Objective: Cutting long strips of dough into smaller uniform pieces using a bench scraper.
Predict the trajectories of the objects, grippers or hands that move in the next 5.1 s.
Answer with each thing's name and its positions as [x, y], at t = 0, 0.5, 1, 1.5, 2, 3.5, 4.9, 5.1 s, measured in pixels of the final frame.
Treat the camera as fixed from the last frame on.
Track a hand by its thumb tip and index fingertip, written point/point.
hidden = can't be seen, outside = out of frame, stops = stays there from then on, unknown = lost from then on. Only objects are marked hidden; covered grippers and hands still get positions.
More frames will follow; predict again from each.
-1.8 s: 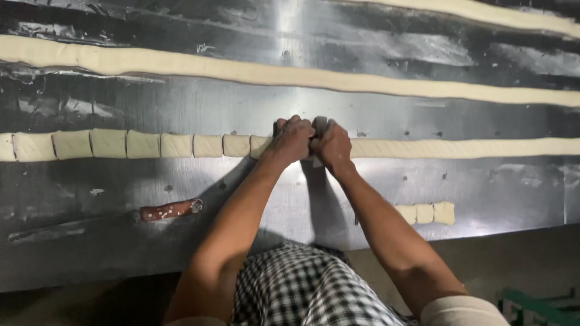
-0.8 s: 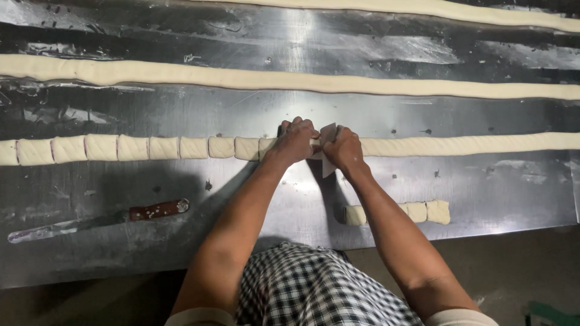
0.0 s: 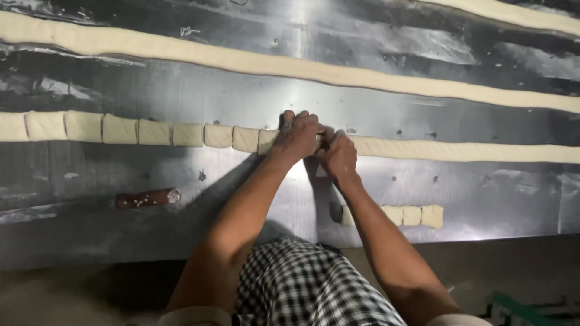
white plastic bench scraper: [324, 152] [325, 124] [334, 115] [355, 128] [337, 142] [353, 136] [361, 121] [355, 139]
left hand: [317, 141]/[323, 133] [313, 138]/[315, 134] [317, 148]/[316, 139] [326, 153]/[325, 138] [322, 154]/[324, 143] [332, 153]/[330, 135] [336, 152]/[334, 136] [339, 154]/[336, 139]
right hand: [321, 149]/[333, 143] [316, 126]/[332, 121] [329, 120]/[341, 111] [359, 125]/[362, 118] [337, 137]/[346, 129] [356, 130]/[359, 122] [360, 122]/[367, 111] [359, 133]/[370, 122]

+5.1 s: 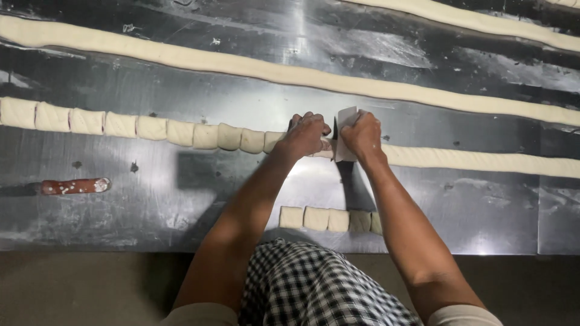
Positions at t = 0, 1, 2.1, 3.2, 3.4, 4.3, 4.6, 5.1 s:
white plastic bench scraper: [345, 133] [340, 121] [347, 129] [357, 130] [354, 133] [355, 112] [361, 90] [351, 136]
left hand: [329, 149]/[326, 134] [323, 137]/[328, 133] [332, 137]/[338, 130] [335, 143]/[336, 129] [341, 149]/[340, 133] [341, 143]/[339, 137] [341, 152]/[341, 135] [339, 139]/[337, 130]
right hand: [348, 127]/[360, 115] [330, 123]/[345, 116] [342, 130]/[352, 120] [363, 126]/[369, 119] [358, 130]/[363, 122] [347, 117]/[359, 110] [358, 97]/[368, 89] [356, 131]/[360, 126]

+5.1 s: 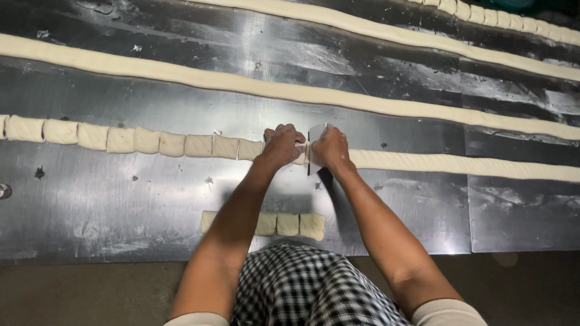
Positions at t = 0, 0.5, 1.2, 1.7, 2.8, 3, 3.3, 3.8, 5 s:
white plastic bench scraper: [316, 147] [324, 150] [334, 151] [314, 146] [321, 133] [319, 116] [333, 148] [331, 150] [332, 112]
left hand: [305, 150]/[303, 143] [306, 148]/[305, 142] [307, 152]/[305, 141] [307, 159]/[302, 152] [311, 170]/[311, 161] [310, 174]/[309, 165] [316, 164]/[314, 151] [320, 164]/[319, 151] [322, 170]/[321, 158]
right hand: [320, 141]/[324, 137] [324, 143]/[328, 138] [333, 147]/[344, 149] [317, 140]/[321, 139] [320, 138]/[326, 132] [318, 123]/[324, 118] [336, 141]/[342, 139] [331, 146]/[338, 143] [332, 116]/[337, 113]

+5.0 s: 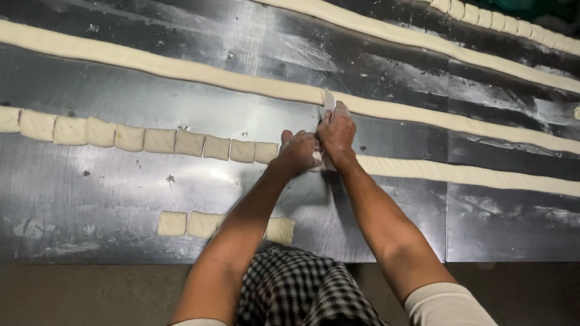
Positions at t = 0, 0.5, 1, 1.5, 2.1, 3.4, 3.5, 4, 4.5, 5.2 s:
white plastic bench scraper: [328, 106] [334, 143] [330, 139] [340, 111] [335, 144] [350, 146] [344, 149] [334, 147] [340, 119] [339, 150]
left hand: [320, 166]/[318, 153] [327, 156]/[324, 142] [322, 155]/[325, 145] [325, 165]/[326, 150] [326, 157]/[324, 146] [329, 159]/[329, 142] [327, 161]/[328, 147] [322, 159]/[325, 151] [325, 156]/[327, 143] [328, 162]/[325, 151]
right hand: [328, 111]/[334, 107] [338, 137]/[341, 135] [323, 143]/[334, 139] [337, 116]/[344, 110] [336, 141]/[338, 134] [352, 142]/[353, 136] [346, 145]/[348, 139] [326, 154]/[336, 149] [338, 126]/[342, 124] [341, 147]/[340, 140]

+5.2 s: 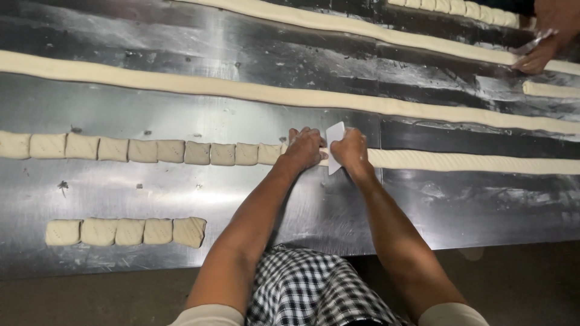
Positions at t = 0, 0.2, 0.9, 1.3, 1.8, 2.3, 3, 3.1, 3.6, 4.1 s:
white plastic bench scraper: [335, 147] [332, 148] [344, 115] [348, 146] [336, 154] [341, 124] [341, 154] [340, 155] [341, 136] [365, 150]
right hand: [338, 143]/[337, 137] [335, 142]/[335, 137] [341, 119]/[349, 112] [352, 139]/[349, 135] [334, 151]/[339, 142] [338, 131]/[343, 126] [342, 150]/[344, 142] [341, 151]/[343, 143] [335, 141]/[343, 137] [367, 147]/[368, 138]

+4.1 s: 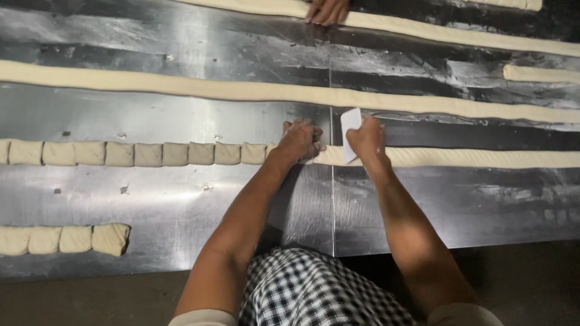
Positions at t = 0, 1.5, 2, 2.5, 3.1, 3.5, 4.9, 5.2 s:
white plastic bench scraper: [351, 134] [355, 117] [339, 141] [330, 133] [354, 115] [356, 138] [338, 136] [339, 136]
right hand: [352, 130]/[353, 121] [353, 117]/[359, 115] [340, 138]/[339, 132] [326, 138]/[334, 133] [351, 113]/[356, 107] [356, 133]/[357, 128] [342, 130]/[342, 129] [343, 129]/[344, 125]

